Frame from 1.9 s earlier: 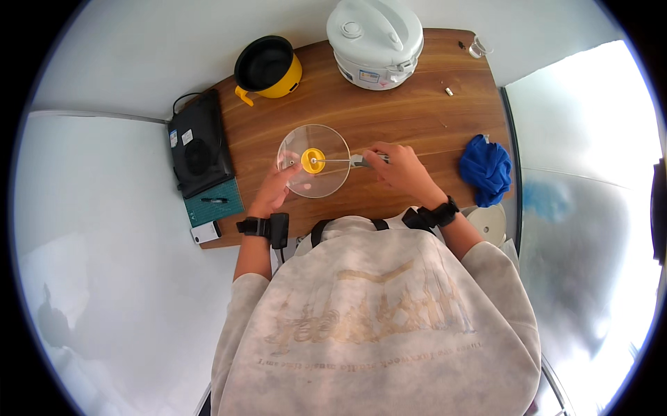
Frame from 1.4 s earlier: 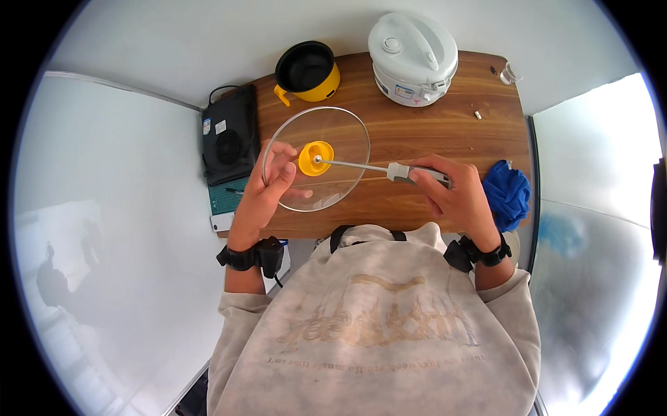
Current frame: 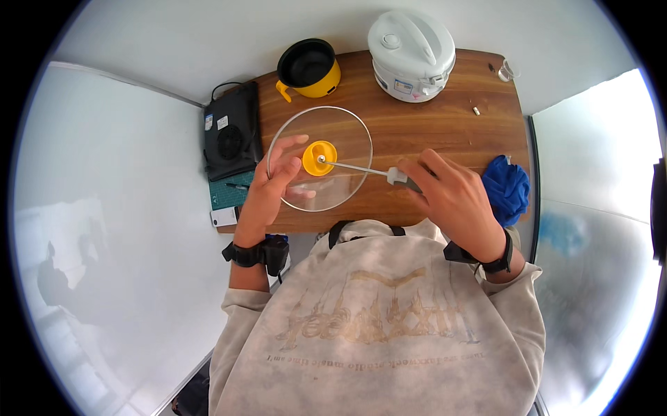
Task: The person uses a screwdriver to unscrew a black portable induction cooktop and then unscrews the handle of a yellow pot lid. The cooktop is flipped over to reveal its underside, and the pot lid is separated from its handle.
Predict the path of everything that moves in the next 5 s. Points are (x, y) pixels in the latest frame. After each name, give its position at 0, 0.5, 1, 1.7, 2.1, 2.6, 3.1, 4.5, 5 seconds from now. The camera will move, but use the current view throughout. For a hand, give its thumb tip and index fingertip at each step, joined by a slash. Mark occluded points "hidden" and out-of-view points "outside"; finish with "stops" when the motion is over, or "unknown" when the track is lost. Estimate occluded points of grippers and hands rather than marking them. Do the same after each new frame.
glass pot lid with yellow knob: (320, 159) (320, 146) (318, 142) (319, 146) (321, 154) (327, 171) (356, 194) (319, 150) (321, 165)
gray-handled screwdriver: (394, 176) (391, 179) (387, 177) (387, 175) (388, 176) (390, 177) (389, 197) (373, 180) (374, 172)
left hand: (299, 159)/(307, 140) (296, 158)/(307, 127) (292, 149)/(308, 124) (286, 142)/(309, 127) (294, 147)/(316, 135) (308, 160)/(327, 154) (326, 171)/(355, 169) (291, 151)/(313, 131) (298, 154)/(319, 144)
right hand: (417, 192)/(411, 178) (397, 179)/(395, 178) (390, 179)/(383, 173) (392, 180)/(385, 169) (392, 180)/(385, 170) (397, 185)/(390, 175) (415, 185)/(407, 174) (378, 191)/(367, 173) (395, 188)/(376, 163)

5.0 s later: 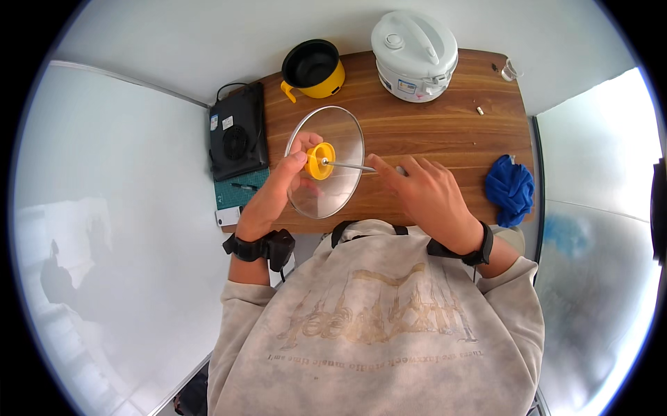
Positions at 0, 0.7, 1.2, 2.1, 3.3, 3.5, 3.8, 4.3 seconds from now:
glass pot lid with yellow knob: (324, 162) (324, 173) (300, 180) (294, 183) (302, 181) (302, 172) (309, 162) (312, 161)
gray-handled screwdriver: (377, 170) (398, 189) (377, 192) (370, 194) (383, 181) (389, 190) (379, 184) (373, 181)
left hand: (301, 150)/(323, 142) (305, 161)/(320, 159) (270, 175)/(294, 164) (262, 180)/(289, 168) (273, 168)/(300, 163) (268, 166)/(297, 156) (282, 163)/(298, 145) (286, 156)/(300, 144)
right hand: (398, 185)/(379, 160) (393, 208)/(384, 175) (383, 194)/(369, 181) (377, 197)/(367, 189) (394, 185)/(378, 173) (391, 187)/(382, 174) (385, 191)/(377, 177) (379, 192)/(369, 174)

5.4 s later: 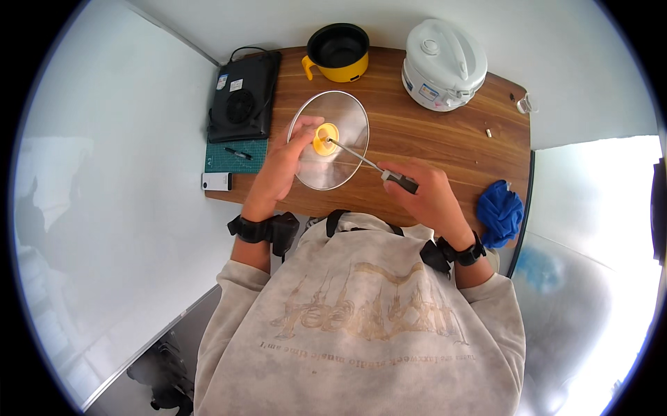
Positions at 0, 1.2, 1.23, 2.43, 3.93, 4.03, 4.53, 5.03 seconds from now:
glass pot lid with yellow knob: (328, 140) (331, 138) (329, 136) (329, 129) (337, 140) (336, 139) (338, 139) (330, 124)
gray-handled screwdriver: (385, 174) (396, 160) (400, 160) (391, 163) (395, 152) (394, 151) (392, 153) (412, 163)
left hand: (311, 130)/(322, 122) (316, 130)/(326, 120) (313, 130)/(324, 120) (311, 126)/(322, 113) (318, 133)/(332, 123) (318, 132)/(331, 122) (320, 135)/(335, 122) (307, 120)/(322, 108)
right hand: (390, 185)/(383, 166) (397, 170)/(394, 158) (400, 170)/(396, 160) (401, 179)/(396, 157) (409, 163)/(426, 145) (408, 163)/(425, 146) (410, 168)/(426, 150) (437, 173)/(455, 163)

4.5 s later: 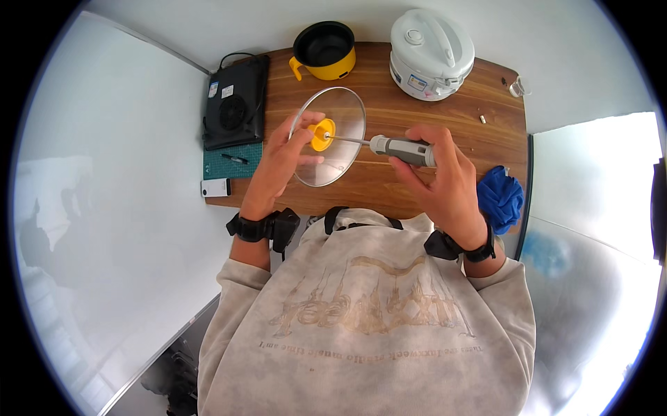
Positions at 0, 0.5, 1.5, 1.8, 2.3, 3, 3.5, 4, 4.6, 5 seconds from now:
glass pot lid with yellow knob: (327, 136) (317, 122) (324, 127) (325, 128) (328, 129) (325, 133) (325, 135) (323, 131) stops
gray-handled screwdriver: (377, 145) (400, 153) (399, 143) (398, 143) (400, 146) (391, 148) (392, 149) (413, 139) (399, 157) (392, 163)
left hand: (308, 133)/(323, 120) (294, 120)/(308, 107) (297, 122)/(315, 107) (298, 123)/(315, 109) (301, 123)/(319, 109) (301, 128)/(316, 115) (301, 129)/(318, 116) (297, 125)/(314, 112) stops
right hand: (397, 158)/(411, 139) (426, 162)/(444, 150) (427, 143)/(437, 146) (426, 144)/(437, 145) (430, 145)/(439, 147) (410, 151)/(431, 153) (406, 164)/(418, 149) (423, 158)/(428, 148) (409, 172)/(419, 160) (400, 174)/(414, 165)

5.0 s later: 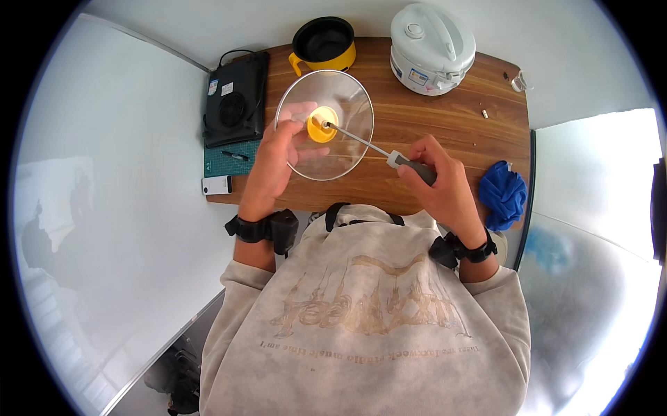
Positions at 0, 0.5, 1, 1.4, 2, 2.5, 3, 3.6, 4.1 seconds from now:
gray-handled screwdriver: (393, 158) (391, 153) (392, 153) (397, 158) (390, 160) (389, 155) (407, 146) (392, 158) (392, 158)
right hand: (402, 169)/(415, 160) (400, 163)/(408, 154) (404, 164)/(405, 145) (405, 162)/(406, 165) (400, 163)/(397, 170) (394, 165)/(397, 156) (410, 157)/(413, 143) (399, 165)/(399, 157) (399, 165)/(400, 157)

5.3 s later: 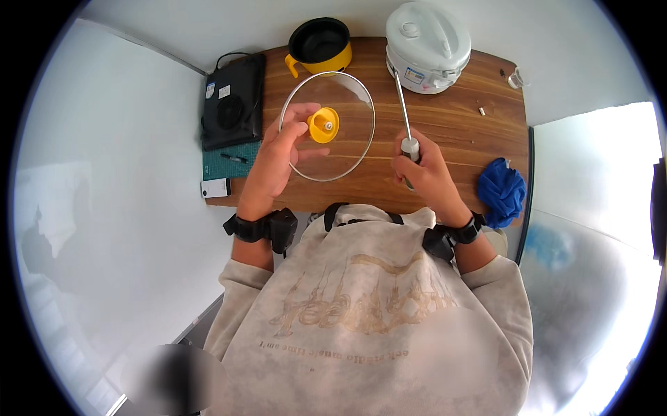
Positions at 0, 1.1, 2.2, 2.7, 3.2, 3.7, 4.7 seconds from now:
glass pot lid with yellow knob: (327, 126) (348, 130) stops
gray-handled screwdriver: (410, 142) (365, 118) (361, 121) stops
left hand: (302, 122)/(319, 109) (333, 129)/(342, 112) (328, 124)/(339, 110) stops
right hand: (390, 156)/(392, 153) (351, 131)/(360, 130) (352, 130)/(356, 121) (354, 133)/(356, 120) (353, 135)/(356, 123) stops

